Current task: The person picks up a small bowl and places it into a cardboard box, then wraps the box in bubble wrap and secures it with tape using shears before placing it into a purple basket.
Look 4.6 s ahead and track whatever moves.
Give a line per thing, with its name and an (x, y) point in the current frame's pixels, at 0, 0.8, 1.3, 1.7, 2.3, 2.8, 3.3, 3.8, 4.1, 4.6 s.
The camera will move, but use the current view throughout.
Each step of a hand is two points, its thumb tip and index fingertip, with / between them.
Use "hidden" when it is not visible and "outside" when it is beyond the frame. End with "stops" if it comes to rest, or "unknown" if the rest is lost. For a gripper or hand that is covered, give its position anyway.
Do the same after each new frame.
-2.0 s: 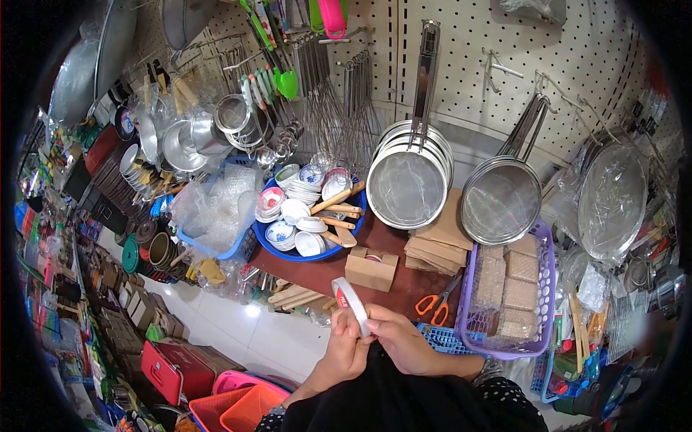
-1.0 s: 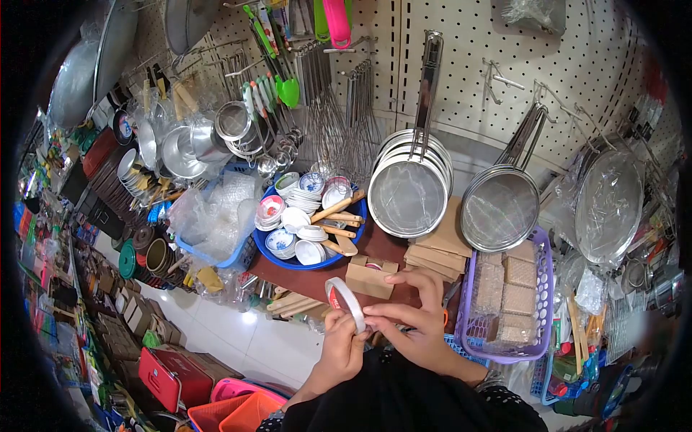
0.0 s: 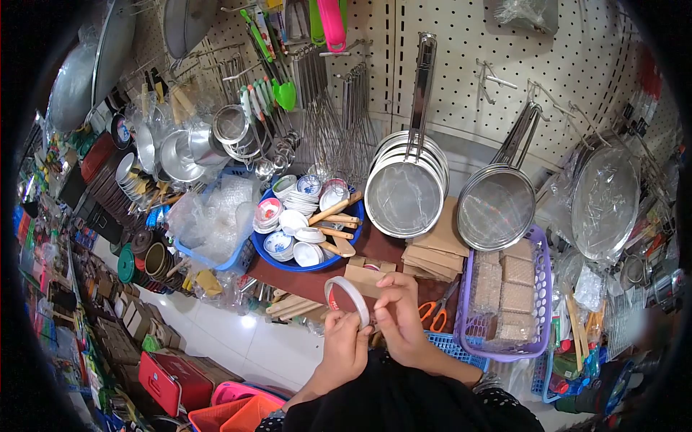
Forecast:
roll of clear tape: (347, 301) (369, 305) (411, 319) (423, 327) (406, 321) (393, 311) (387, 303) (384, 293) (382, 291) (371, 292)
orange-handled scissors: (438, 309) (438, 309) (438, 309) (438, 309) (438, 309) (438, 309) (440, 303) (435, 308) (433, 307) (412, 324)
left hand: (368, 326)/(368, 317) (388, 330)/(389, 316) (418, 335)/(412, 314) (427, 335)/(429, 315) (408, 322)/(413, 304) (397, 307)/(403, 294) (392, 300)/(402, 283) (387, 297)/(395, 270) (382, 295)/(387, 267) (373, 292)/(376, 262)
right hand: (371, 314)/(375, 299) (391, 311)/(395, 305) (423, 318)/(428, 315) (434, 322)/(437, 319) (420, 305)/(433, 294) (403, 290)/(415, 274) (422, 297)/(431, 300) (423, 312)/(446, 313) (424, 313)/(423, 314) (401, 330)/(408, 326)

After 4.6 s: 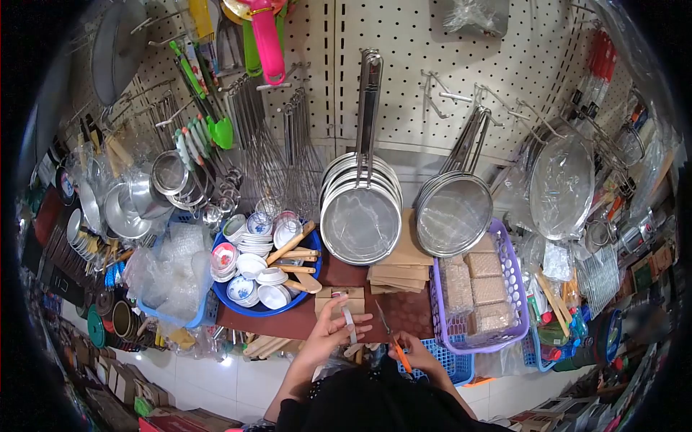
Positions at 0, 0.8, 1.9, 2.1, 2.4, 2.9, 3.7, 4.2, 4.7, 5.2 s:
roll of clear tape: (350, 326) (338, 340) (341, 339) (343, 339) (378, 332) (394, 304) (396, 307) (393, 307) (397, 305) (403, 304)
orange-handled scissors: (395, 342) (387, 326) (390, 327) (393, 328) (400, 334) (414, 321) stops
strip of clear tape: hidden hidden hidden hidden hidden hidden hidden hidden (389, 307) (366, 316)
left hand: (352, 327)/(347, 296) (340, 338)/(345, 309) (346, 339)/(353, 304) (350, 337)/(355, 302) (387, 340)/(392, 311) (404, 320)/(412, 299) (408, 319)/(409, 299) (399, 316)/(403, 297) (384, 318)/(392, 306) (362, 325)/(367, 317)
right hand: (387, 351)/(391, 344) (390, 346)/(396, 323) (392, 339)/(403, 324) (392, 343)/(407, 331) (397, 336)/(407, 339) (414, 328)/(416, 319) (408, 311)/(412, 304) (407, 307)/(407, 301) (407, 299)/(414, 294) (372, 317)/(371, 312)

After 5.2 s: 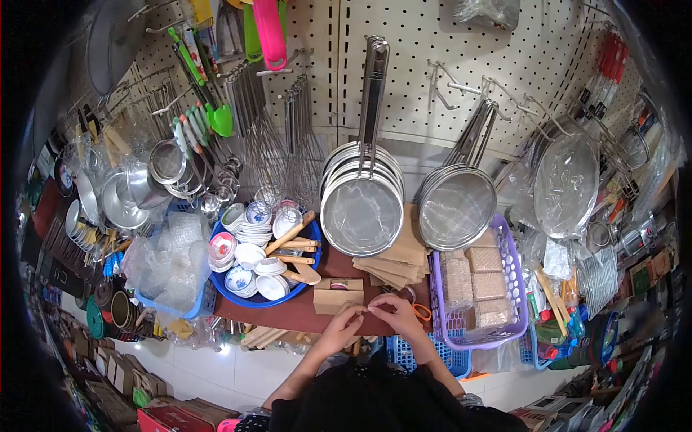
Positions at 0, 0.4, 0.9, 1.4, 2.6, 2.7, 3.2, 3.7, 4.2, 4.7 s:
strip of clear tape: (365, 309) (346, 301) (338, 300) (339, 300) hidden hidden hidden hidden hidden hidden
left hand: (361, 319)/(366, 310) (332, 312)/(319, 300) (324, 308)/(315, 297) (323, 307)/(318, 295) (325, 310)/(322, 295) (320, 310)/(322, 297) (307, 301)/(320, 297) stops
right hand: (372, 310)/(370, 305) (365, 300)/(362, 297) (357, 289)/(349, 292) (362, 290)/(353, 295) (336, 286)/(329, 292) (336, 288)/(328, 293) (330, 291)/(326, 291) stops

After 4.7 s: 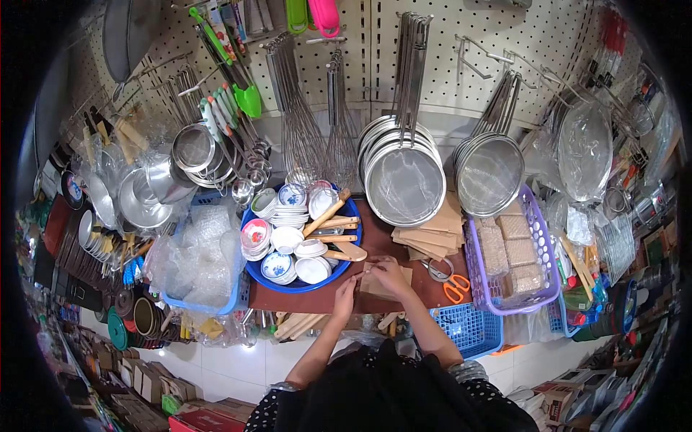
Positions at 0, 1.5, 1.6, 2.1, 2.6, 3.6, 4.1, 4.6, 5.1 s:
small cardboard box: (386, 281) (386, 280) (386, 280) (387, 279) (386, 279) (387, 281) (384, 281) (407, 280) (405, 280)
left hand: (354, 277)/(364, 275) (363, 288)/(363, 272) (363, 289)/(363, 272) (365, 288)/(357, 270) (362, 288)/(357, 276) (362, 289)/(356, 278) (362, 289)/(356, 280) (389, 292)/(379, 284) (383, 303)/(373, 288)
right hand: (370, 271)/(369, 269) (364, 284)/(368, 273) (364, 284)/(368, 270) (363, 283)/(371, 262) (365, 268)/(373, 260) (366, 270)/(371, 259) (394, 272)/(391, 256) (434, 280)/(432, 271) (424, 280)/(418, 269)

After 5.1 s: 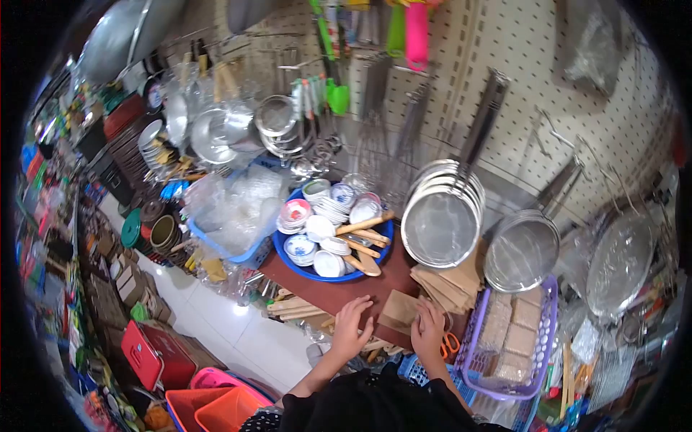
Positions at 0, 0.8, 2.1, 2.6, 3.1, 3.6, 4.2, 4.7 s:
sheet of bubble wrap: hidden (221, 192) (238, 193) (231, 184) (276, 207) (327, 251) (395, 313) (390, 306)
left hand: (371, 320)/(370, 303) (237, 233)/(235, 216) (237, 237)/(236, 219) (234, 223)/(229, 197) (241, 213)/(242, 206) (274, 210)/(276, 208) (325, 272)/(322, 268) (376, 321)/(371, 297)
right hand: (418, 320)/(417, 307) (256, 230)/(252, 219) (270, 176)/(274, 173) (263, 191)/(265, 179) (362, 239)/(371, 228) (430, 297)/(436, 296) (471, 335)/(473, 333) (432, 326)/(433, 327)

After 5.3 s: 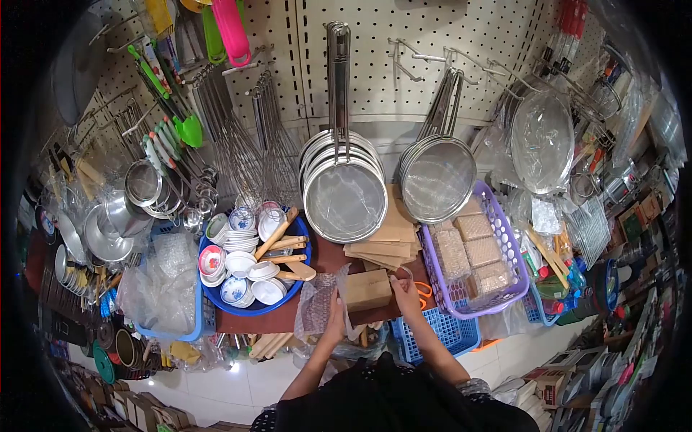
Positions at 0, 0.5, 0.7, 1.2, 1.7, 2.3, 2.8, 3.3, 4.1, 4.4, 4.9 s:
small cardboard box: (367, 291) (363, 293) (359, 295) (400, 284) (365, 286) (348, 287) (339, 289) (336, 292) stops
left hand: (347, 298)/(344, 286) (334, 298)/(338, 289) (330, 297)/(338, 293) (357, 298)/(338, 288) (341, 305)/(336, 287) (332, 322)/(322, 301) (324, 305)/(312, 289) (342, 321)/(327, 293) (329, 325)/(315, 302) (323, 323)/(312, 300) (349, 320)/(339, 296)
right hand: (391, 278)/(394, 282) (376, 288)/(377, 284) (374, 292)/(375, 289) (419, 292)/(413, 286) (378, 299)/(371, 293) (357, 302)/(354, 300) (341, 302)/(355, 303) (334, 307)/(356, 307) (328, 322)/(340, 283) (328, 324)/(340, 285) (367, 302)/(374, 278)

